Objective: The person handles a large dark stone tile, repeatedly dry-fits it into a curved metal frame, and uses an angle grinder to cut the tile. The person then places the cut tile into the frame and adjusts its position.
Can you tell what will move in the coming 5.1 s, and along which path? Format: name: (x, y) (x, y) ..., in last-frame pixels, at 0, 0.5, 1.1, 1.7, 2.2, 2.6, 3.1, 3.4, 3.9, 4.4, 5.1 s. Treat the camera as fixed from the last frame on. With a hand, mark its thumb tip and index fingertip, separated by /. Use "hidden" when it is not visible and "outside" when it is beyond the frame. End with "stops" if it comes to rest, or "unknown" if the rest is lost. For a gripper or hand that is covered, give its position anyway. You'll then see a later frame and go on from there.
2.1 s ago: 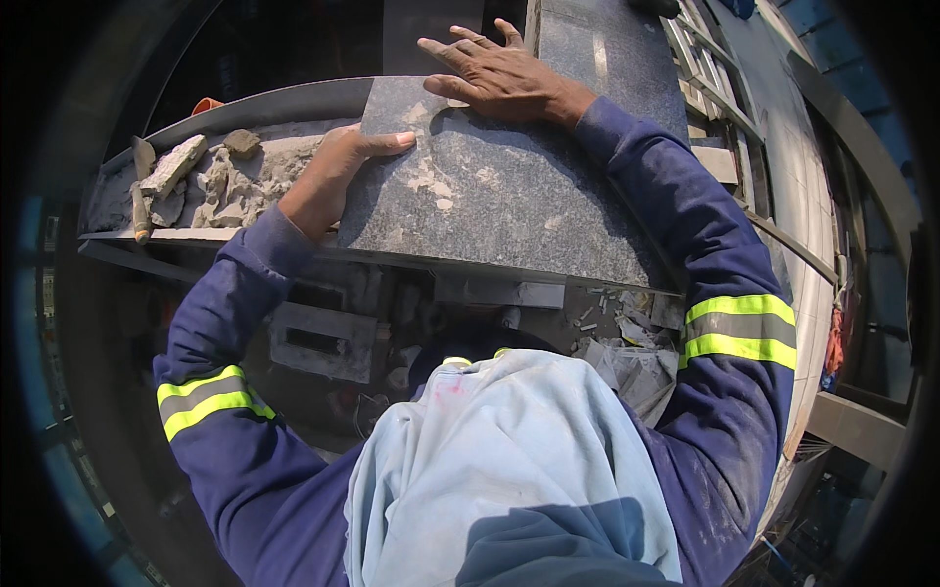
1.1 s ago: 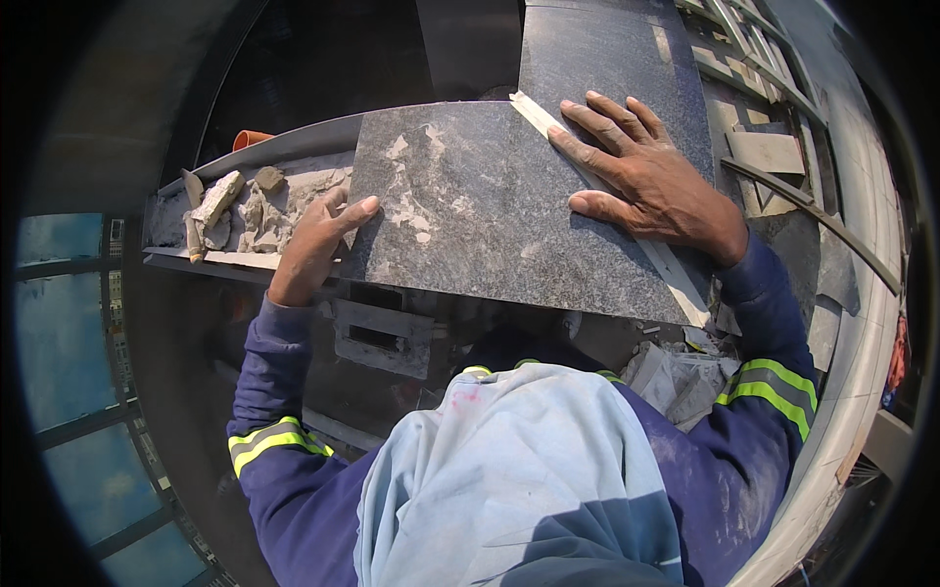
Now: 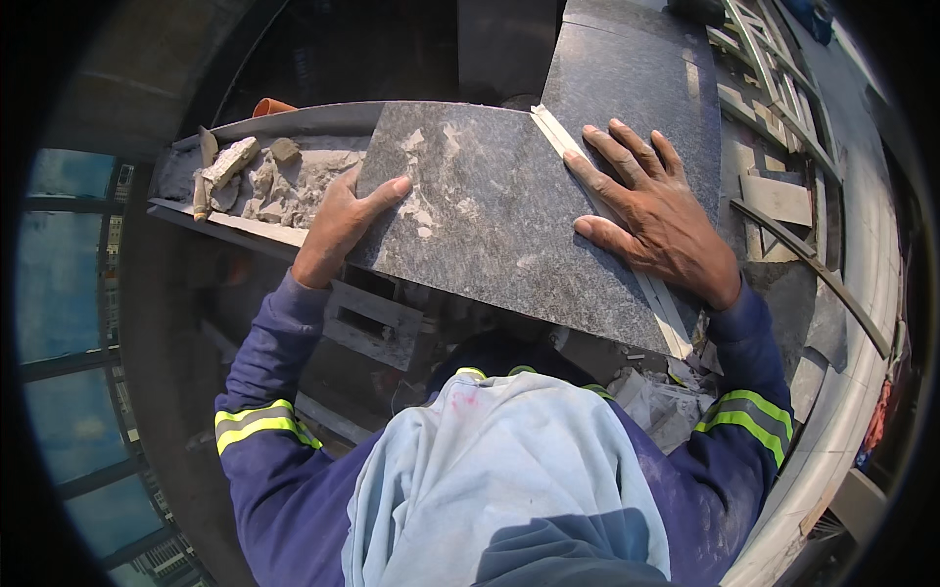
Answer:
dark stone tile with a diagonal edge: (492, 217) (499, 217) (488, 201) (479, 212) (483, 203) (489, 192) (499, 195) (498, 195) (484, 175) (510, 184) (510, 184)
left hand: (410, 185)/(402, 180) (396, 201)/(398, 191) (377, 233)/(386, 233) (357, 274)/(362, 254) (340, 257)/(355, 243) (324, 260)/(345, 248) (332, 199)/(357, 202) (337, 201)/(362, 199) (324, 216)/(352, 204) (237, 343)/(253, 335) (317, 396)/(334, 397)
right hand: (583, 231)/(576, 164) (496, 207)/(495, 115) (510, 272)/(510, 190) (393, 381)/(375, 312) (392, 348)/(399, 273) (395, 340)/(407, 265) (383, 346)/(405, 276) (376, 346)/(398, 271) (351, 327)/(364, 263) (376, 332)/(396, 280) (347, 376)/(326, 351)

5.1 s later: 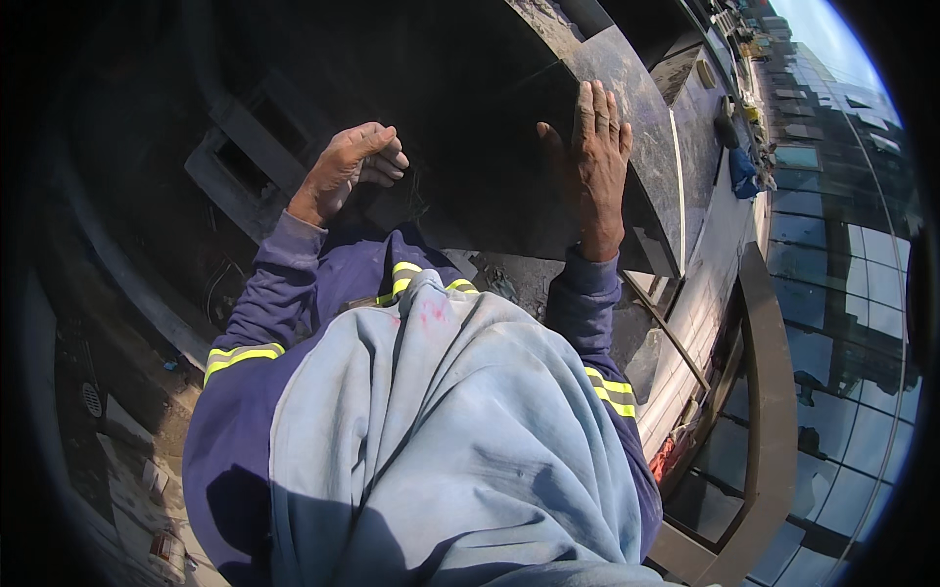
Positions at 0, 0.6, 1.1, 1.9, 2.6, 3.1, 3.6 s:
strip of masking tape: (681, 191) (681, 191) (681, 191) (681, 191) (681, 191) (692, 202) (714, 194)
left hand: (387, 128)/(393, 151) (512, 254)/(504, 250) (724, 111)/(702, 89) (680, 82)/(654, 59) (695, 100)/(679, 83) (684, 92)/(665, 70) (680, 87)/(654, 54)
right hand: (544, 123)/(583, 83) (497, 335)/(506, 320) (520, 370)/(520, 369) (717, 269)/(729, 265) (717, 263)/(726, 262) (725, 286)/(723, 286) (784, 239)/(774, 229)

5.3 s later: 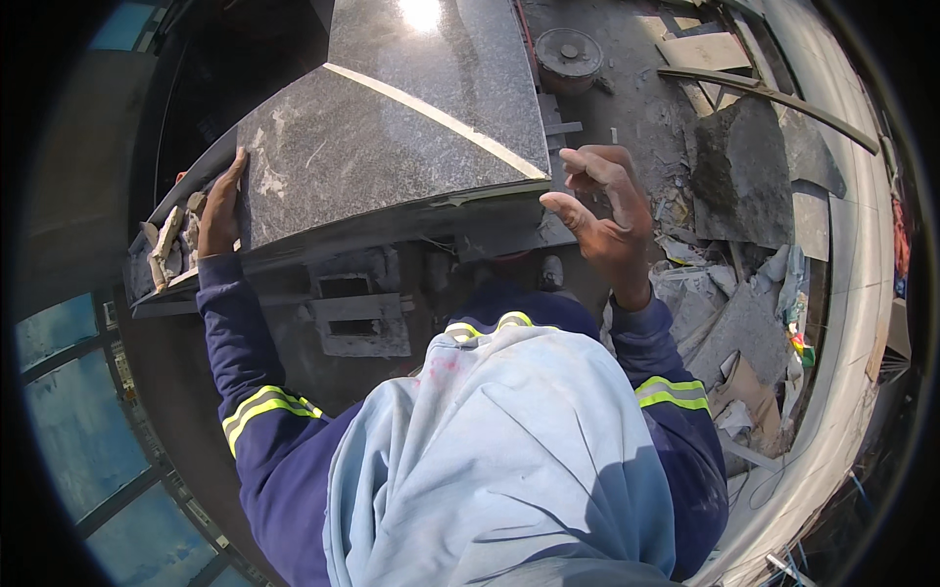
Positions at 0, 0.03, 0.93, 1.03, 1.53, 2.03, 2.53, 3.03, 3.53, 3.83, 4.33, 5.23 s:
dark stone tile with a diagonal edge: (360, 154) (360, 154) (363, 163) (363, 163) (327, 167) (277, 173) (228, 216) (203, 231) (205, 229) (213, 260) (330, 383) (520, 496)
left hand: (244, 152)/(260, 148) (245, 154)/(261, 151) (261, 117)/(276, 140) (258, 122)/(272, 146) (196, 168)/(229, 180) (153, 237)/(186, 221) (125, 247)/(150, 220) (109, 266)/(131, 248) (112, 260)/(133, 223) (123, 295)/(127, 271) (294, 440)/(296, 407) (549, 526)/(548, 499)
right hand: (546, 202)/(569, 151) (540, 198)/(565, 149) (550, 182)/(578, 143) (547, 182)/(574, 140) (508, 206)/(508, 165) (392, 195)/(413, 175) (242, 299)/(263, 288) (223, 319)/(241, 315) (215, 333)/(222, 331) (226, 344)/(233, 331) (308, 466)/(303, 464) (473, 559)/(468, 553)

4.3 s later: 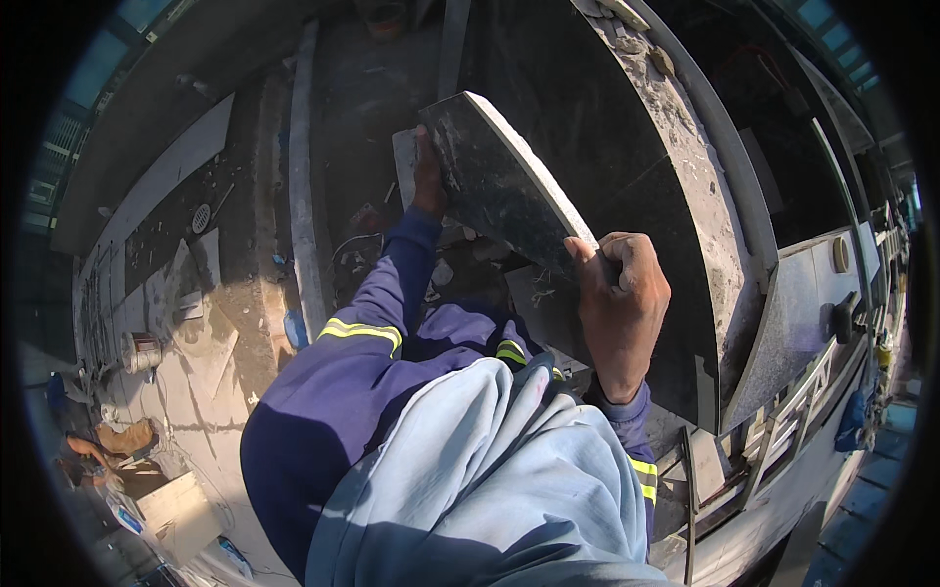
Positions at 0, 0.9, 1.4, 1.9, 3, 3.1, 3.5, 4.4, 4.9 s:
dark stone tile with a diagonal edge: (499, 183) (325, 427) (298, 449) (256, 486) (170, 574) (165, 578) (161, 586) (161, 564) (159, 565)
left hand: (413, 128)/(448, 129) (312, 455)/(337, 437) (312, 484)/(325, 465) (280, 523)/(280, 508) outside outside outside (159, 569)/(167, 571) (159, 571)/(166, 574)
right hand: (574, 241)/(608, 252) (290, 424)/(296, 415) (234, 435)/(239, 423) (200, 472)/(202, 464) (145, 558)/(147, 558) (141, 562)/(143, 562) (147, 575)/(150, 576) (154, 562)/(156, 563) (149, 560)/(149, 558)

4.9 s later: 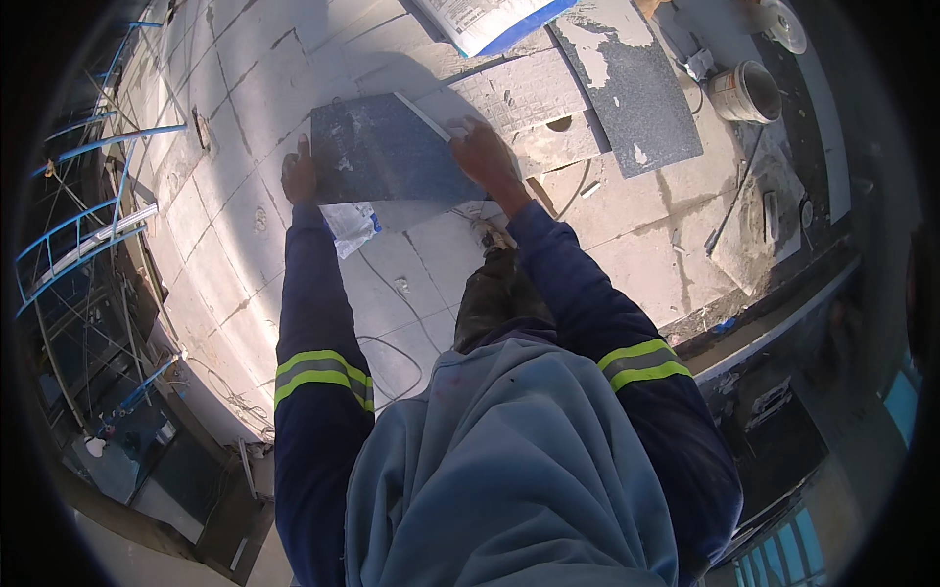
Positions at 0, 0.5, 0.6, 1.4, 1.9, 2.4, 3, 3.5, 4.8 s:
orange and grey angle grinder: (775, 21) (775, 21) (775, 21) hidden outside (434, 226) (436, 154) (428, 158) (440, 169)
left hand: (305, 138)/(306, 159) (271, 226)/(288, 240) (266, 263)/(288, 272) (454, 398)/(477, 402) (703, 397)/(672, 315) (411, 227)/(415, 203) (421, 133)/(425, 128) (414, 144)/(420, 138) (429, 160)/(434, 156)
right hand: (452, 144)/(450, 135) (608, 289)/(597, 289) (722, 297)/(713, 299) unknown

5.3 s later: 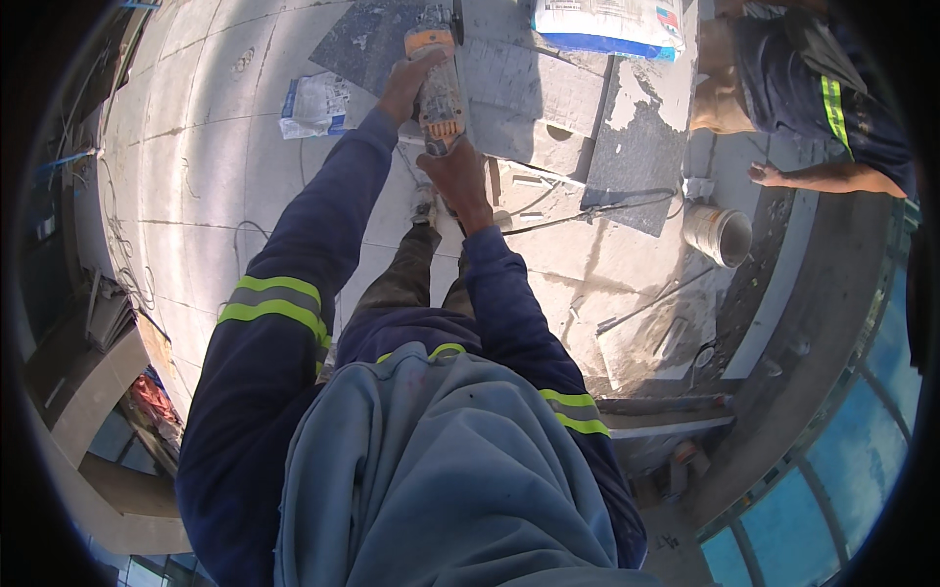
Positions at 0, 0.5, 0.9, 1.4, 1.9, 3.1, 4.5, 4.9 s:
orange and grey angle grinder: (436, 79) (442, 87) (441, 94) (443, 101) (442, 108) (441, 98) (481, 173) (497, 236)
left hand: (443, 55)/(445, 60) (445, 60)/(448, 64) (448, 68)/(448, 72) (448, 75)/(450, 77) (447, 80)/(452, 84) (443, 69)/(449, 74) (493, 154)/(496, 145) (515, 232)/(510, 210)
right hand: (426, 158)/(442, 151) (430, 164)/(448, 157) (428, 174)/(451, 165) (430, 181)/(454, 173) (430, 188)/(455, 177) (425, 175)/(446, 168) (462, 286)/(490, 275) (455, 346)/(485, 337)

